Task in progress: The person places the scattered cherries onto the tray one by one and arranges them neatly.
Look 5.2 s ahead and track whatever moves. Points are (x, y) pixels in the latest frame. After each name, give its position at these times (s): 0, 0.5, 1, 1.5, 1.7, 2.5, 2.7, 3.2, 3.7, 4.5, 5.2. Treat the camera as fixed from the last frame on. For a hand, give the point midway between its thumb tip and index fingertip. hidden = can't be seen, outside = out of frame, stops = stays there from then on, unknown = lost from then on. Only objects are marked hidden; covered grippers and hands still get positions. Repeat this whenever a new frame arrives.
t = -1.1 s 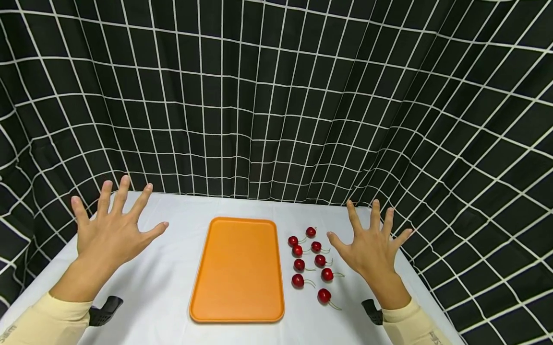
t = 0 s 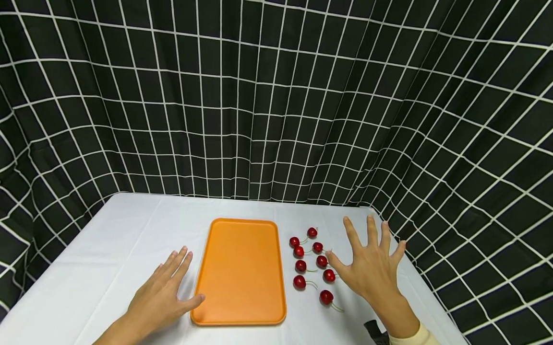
red cherry with stem: (326, 297) (326, 297) (326, 297) (326, 297) (326, 297) (326, 297) (326, 297) (326, 296) (316, 261) (252, 218) (229, 219)
left hand: (203, 275) (210, 294) (209, 303) stops
right hand: (343, 235) (341, 237) (342, 241) (352, 254) (351, 266) (337, 303) (336, 306) (339, 303) (329, 268) (265, 223) (240, 223)

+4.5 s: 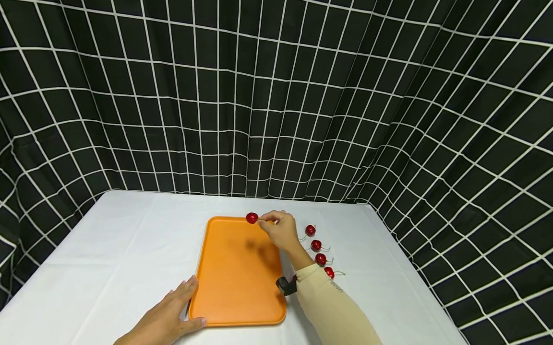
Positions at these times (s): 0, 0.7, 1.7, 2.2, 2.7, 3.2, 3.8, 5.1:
red cherry with stem: (251, 218) (227, 218) (215, 221) stops
right hand: (265, 222) (238, 222) (225, 224) (229, 221) (237, 208) (286, 208) (341, 239) (343, 271)

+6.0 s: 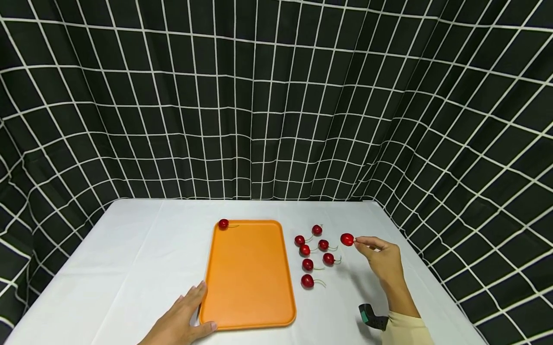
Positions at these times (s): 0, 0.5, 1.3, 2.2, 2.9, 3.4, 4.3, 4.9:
red cherry with stem: (347, 240) (327, 219) (279, 203) (235, 206) (223, 223) (224, 233) (221, 233) (219, 234)
right hand: (361, 241) (343, 221) (293, 204) (247, 207) (234, 223) (234, 231) (231, 233) (240, 219)

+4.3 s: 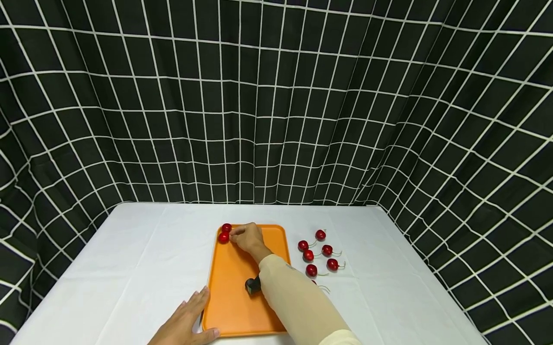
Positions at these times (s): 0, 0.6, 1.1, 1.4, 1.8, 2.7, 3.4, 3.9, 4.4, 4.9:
red cherry with stem: (332, 265) (332, 265) (332, 265) (332, 265) (332, 265) (332, 265) (332, 265) (333, 266) (337, 256) (348, 233)
right hand: (235, 237) (244, 224) (266, 212) (286, 211) (309, 223) (350, 244) (347, 263) (346, 272) (350, 261) (363, 239)

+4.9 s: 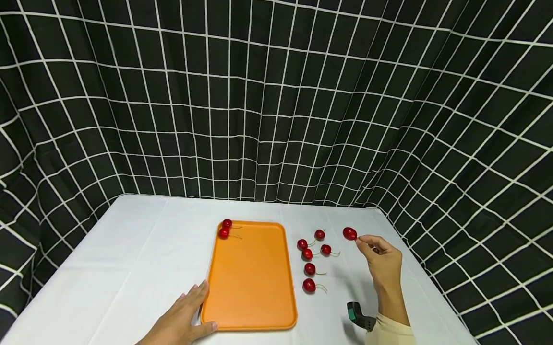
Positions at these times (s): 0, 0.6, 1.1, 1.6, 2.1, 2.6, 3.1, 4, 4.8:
red cherry with stem: (350, 233) (314, 216) (279, 208) (258, 209) (243, 213) (233, 222) (225, 234) (222, 242) (222, 249)
right hand: (364, 240) (331, 222) (293, 213) (271, 213) (256, 215) (245, 224) (236, 234) (233, 240) (233, 244)

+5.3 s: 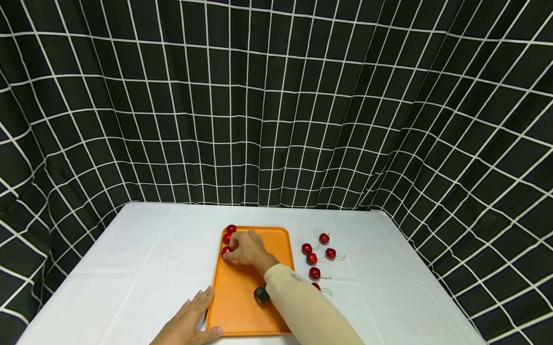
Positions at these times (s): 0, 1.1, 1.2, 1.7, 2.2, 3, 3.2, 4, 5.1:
red cherry with stem: (330, 253) (330, 253) (330, 253) (330, 253) (330, 253) (330, 253) (330, 253) (331, 254) (335, 237)
right hand: (233, 254) (237, 246) (238, 242) (254, 217) (304, 210) (349, 232) (347, 242) (343, 258) (348, 243)

